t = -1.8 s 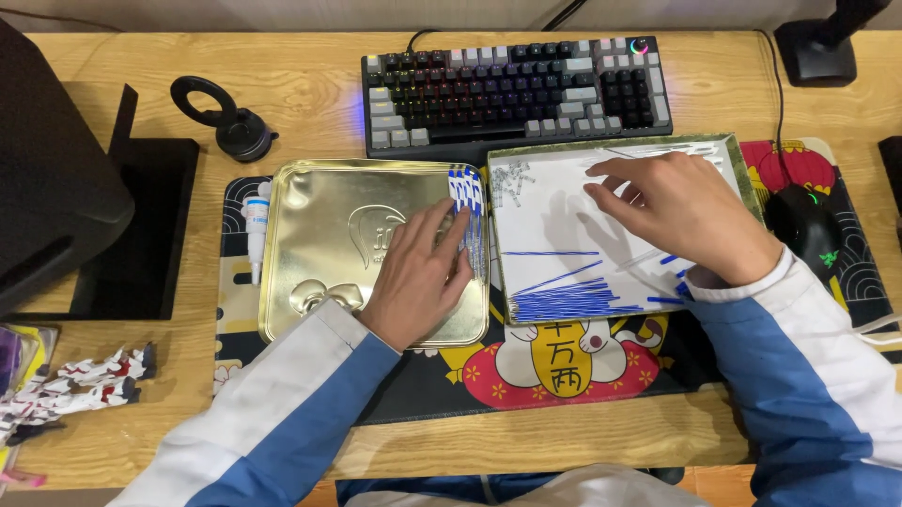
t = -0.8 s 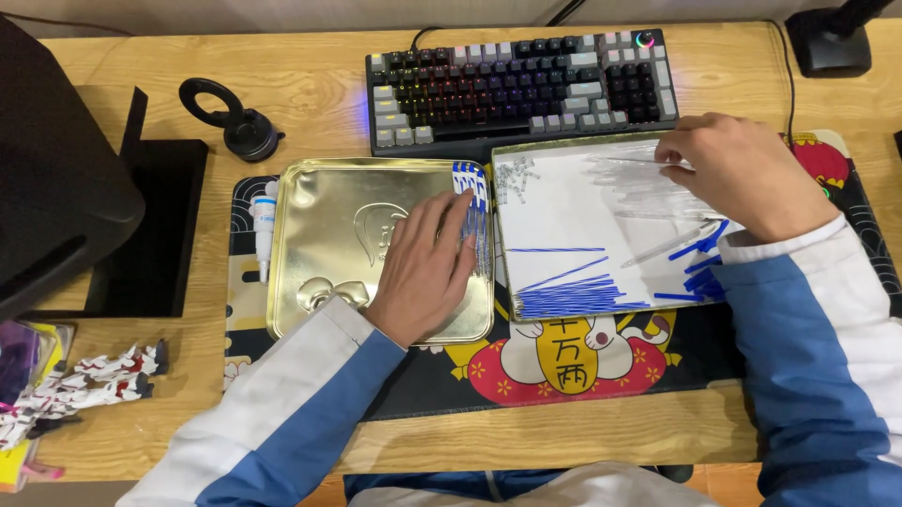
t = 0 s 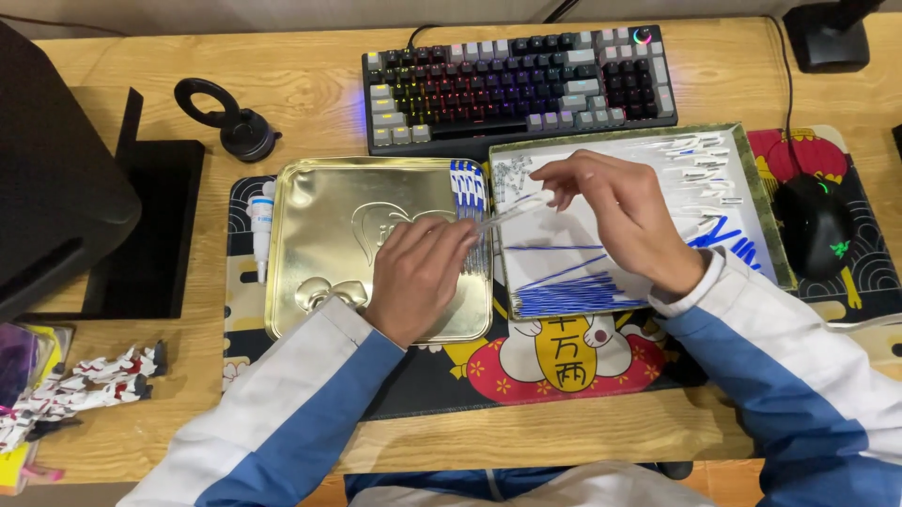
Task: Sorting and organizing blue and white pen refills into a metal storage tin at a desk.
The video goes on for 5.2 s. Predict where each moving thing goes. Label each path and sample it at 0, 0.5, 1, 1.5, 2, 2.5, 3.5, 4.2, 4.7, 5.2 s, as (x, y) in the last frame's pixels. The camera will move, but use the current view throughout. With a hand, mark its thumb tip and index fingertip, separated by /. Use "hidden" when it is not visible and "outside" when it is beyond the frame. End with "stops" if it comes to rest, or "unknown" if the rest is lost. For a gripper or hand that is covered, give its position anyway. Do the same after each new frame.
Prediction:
small metal spring: hidden hidden hidden hidden (537, 205) (556, 201) (564, 209) (559, 201) hidden hidden
thin blue ink refill: (561, 273) (561, 273) (561, 273) (561, 273) (561, 273) (561, 273) (561, 273) (561, 273) (561, 273) (542, 278)
left hand: (471, 242)/(475, 228) (471, 237)/(476, 229) (473, 239)/(476, 228) (473, 239)/(476, 228) (472, 241)/(475, 231) (477, 247)/(481, 236) (483, 250)/(488, 243) stops
right hand: (584, 167)/(539, 181) (534, 231)/(528, 222) (536, 224)/(529, 214) (548, 226)/(543, 214) (548, 214)/(542, 206) (556, 191)/(551, 186) (568, 204)/(557, 199) (570, 194)/(562, 186) (534, 244)/(521, 180) (546, 281)/(542, 276)

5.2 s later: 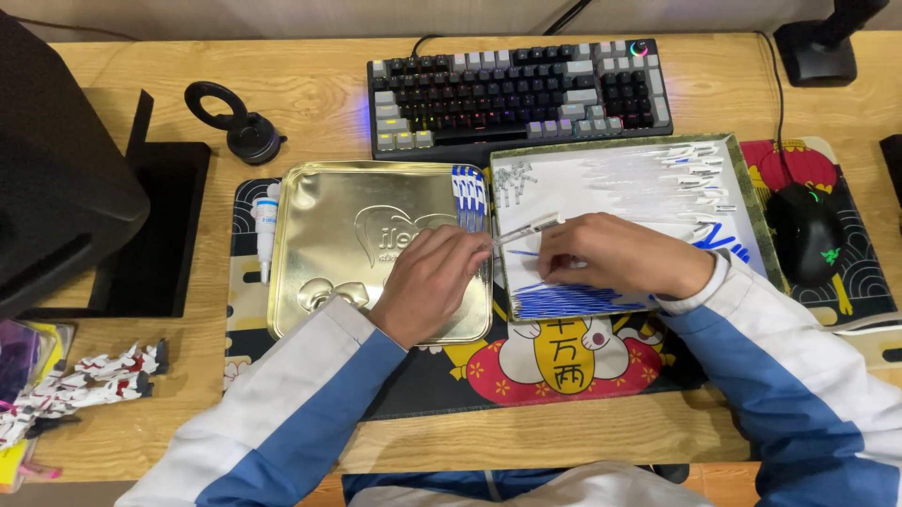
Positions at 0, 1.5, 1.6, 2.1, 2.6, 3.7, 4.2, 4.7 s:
thin blue ink refill: (543, 283) (657, 172) (648, 171) (534, 226) (497, 242) (505, 242) stops
blue pen plunger: hidden hidden hidden hidden (695, 281) (604, 222) (604, 219) (610, 215)
right hand: (546, 286)/(542, 281) (620, 187)/(601, 196) (613, 182)/(593, 196) (578, 267)/(542, 183) (707, 294)/(688, 283) (602, 237)/(571, 186) (593, 225)/(575, 218) (596, 218)/(580, 216)

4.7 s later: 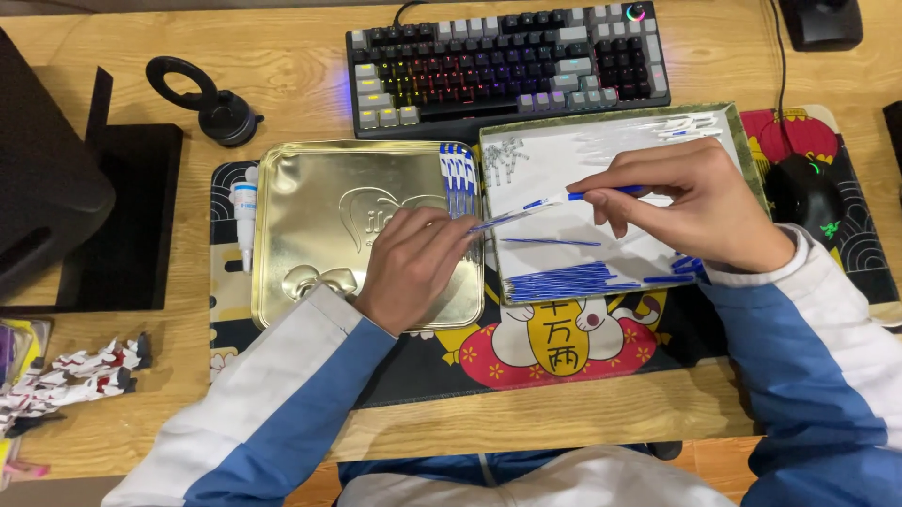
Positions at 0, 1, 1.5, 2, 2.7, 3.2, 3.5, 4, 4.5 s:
clear pen barrel with white clip: (506, 217) (510, 221) (517, 230) (509, 224) (508, 218) (497, 216) (499, 216) (518, 234) (510, 243)
thin blue ink refill: (493, 221) (498, 225) (506, 235) (497, 230) (495, 221) (487, 219) (489, 218) (505, 239) (505, 246)
blue pen plunger: (605, 193) (599, 200) (598, 191) (591, 190) (589, 200) (589, 195) (592, 194) (584, 210) (575, 220)
left hand: (473, 239)/(475, 222) (471, 238)/(476, 224) (486, 251)/(496, 234) (471, 242)/(486, 221) (462, 235)/(481, 216) (464, 227)/(477, 210) (464, 227)/(478, 209) (486, 254)/(494, 234) (489, 258)/(501, 242)
right hand: (590, 196)/(573, 194) (586, 211)/(567, 207) (573, 198)/(575, 205) (568, 193)/(555, 194) (573, 192)/(541, 213) (596, 197)/(561, 186) (601, 197)/(575, 186) (604, 203)/(581, 212) (577, 229)/(523, 223)

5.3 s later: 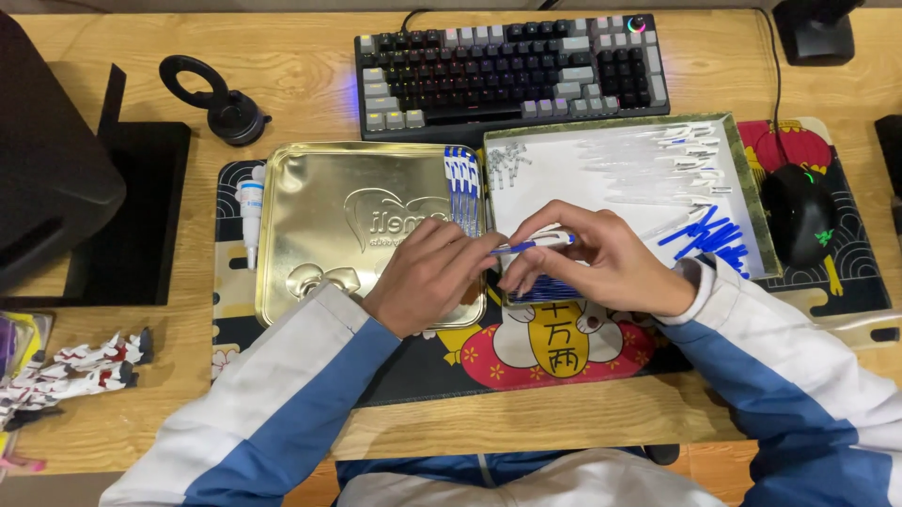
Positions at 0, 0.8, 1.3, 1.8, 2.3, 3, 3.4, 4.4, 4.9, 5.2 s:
clear pen barrel with white clip: (513, 248) (473, 201) (452, 207) (451, 212) (452, 207) stops
thin blue ink refill: (506, 251) (464, 205) hidden hidden hidden hidden hidden hidden hidden hidden
blue pen plunger: (564, 239) (492, 150) (454, 154) (447, 167) (448, 155) stops
clear pen barrel with white clip: hidden hidden hidden hidden hidden hidden hidden (604, 206) (520, 227) (530, 216)
left hand: (494, 257)/(507, 236) (463, 228)/(468, 180) (454, 233)/(437, 189) (454, 224)/(447, 185) (456, 227)/(451, 188) (457, 222)/(447, 183) (458, 219)/(447, 178) (453, 236)/(478, 210) (479, 242)/(494, 224) (477, 233)/(490, 217)
right hand: (529, 258)/(504, 244) (544, 207)/(518, 168) (555, 200)/(532, 209) (537, 222)/(520, 216) (485, 303)/(476, 272) (524, 229)/(513, 211) (614, 184)/(629, 167) (612, 223)/(609, 201) (509, 236)/(492, 208) (577, 142)/(529, 162)

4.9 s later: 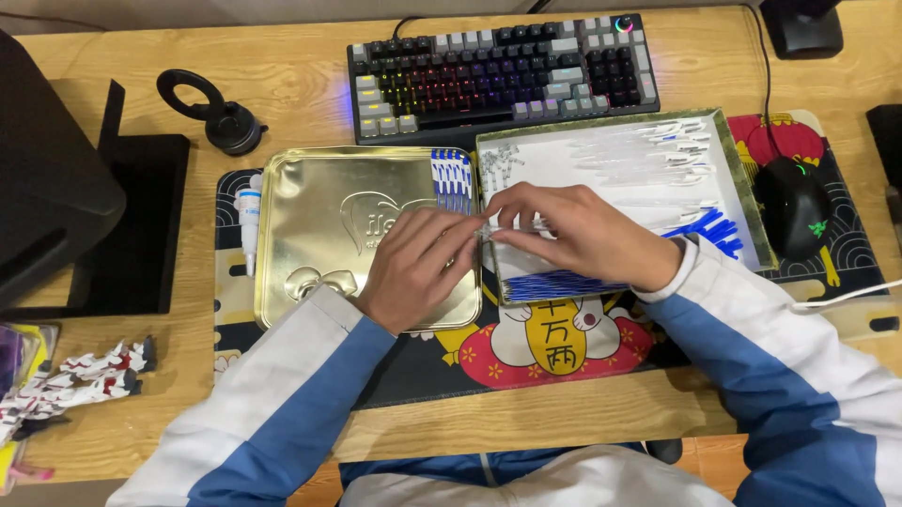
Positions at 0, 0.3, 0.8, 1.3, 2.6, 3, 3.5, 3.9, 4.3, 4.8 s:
clear pen barrel with white clip: (510, 225) (520, 214) (535, 260) (539, 279) (510, 206) (458, 174) (448, 173) (464, 193) (491, 200) (494, 197)
small metal spring: hidden hidden hidden hidden hidden hidden (525, 217) (528, 211) (524, 217) (543, 186)
left hand: (472, 242)/(485, 223) (469, 233)/(481, 216) (491, 277)/(494, 265) (502, 294)/(501, 288) (456, 238)/(475, 214) (443, 228)/(452, 216) (439, 228)/(448, 217) (443, 233)/(452, 223) (456, 238)/(465, 227) (449, 237)/(463, 228)
right hand: (500, 235)/(482, 207) (563, 141)/(517, 162) (577, 140)/(511, 181) (547, 158)/(514, 182) (532, 202)/(521, 198) (540, 197)/(525, 186) (534, 219)/(519, 215) (536, 213)/(525, 210) (532, 217)/(520, 215) (554, 187)/(547, 181)

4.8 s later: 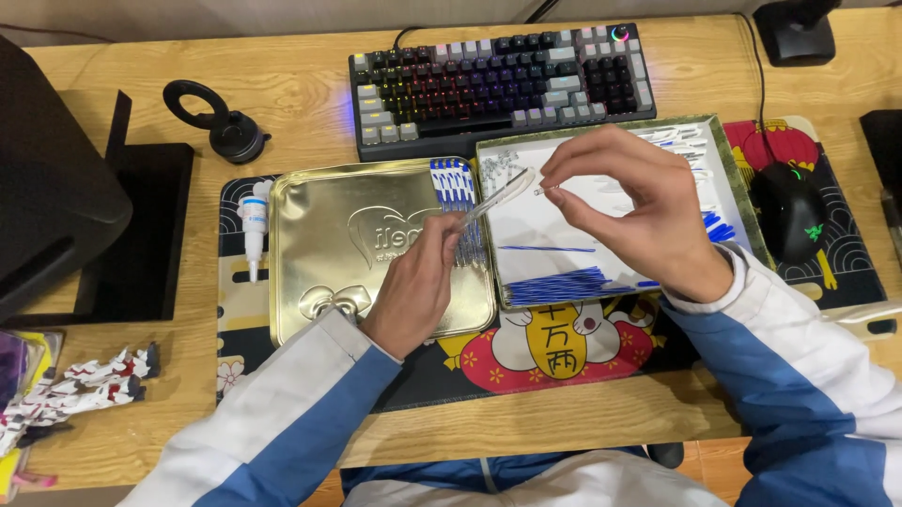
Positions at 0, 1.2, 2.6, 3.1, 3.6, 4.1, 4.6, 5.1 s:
clear pen barrel with white clip: (492, 201) (501, 219) (508, 229) (505, 234) (507, 233) (501, 228) (505, 232) (509, 237)
small metal spring: (540, 190) (540, 195) (541, 214) hidden hidden hidden hidden hidden
thin blue ink refill: hidden hidden hidden hidden hidden (569, 274) (670, 218) (676, 177)
left hand: (448, 241)/(462, 232) (460, 254)/(466, 234) (463, 257)/(473, 241) (465, 254)/(479, 243) (465, 258)/(478, 242) (462, 256)/(474, 240) (462, 261)/(475, 242) (465, 264)/(478, 246)
right hand: (550, 191)/(543, 185) (565, 191)/(553, 185) (566, 220)/(551, 205) (542, 294)/(532, 283) (537, 297)/(545, 292) (561, 282)/(551, 276) (617, 235)/(606, 222) (617, 195)/(593, 204)

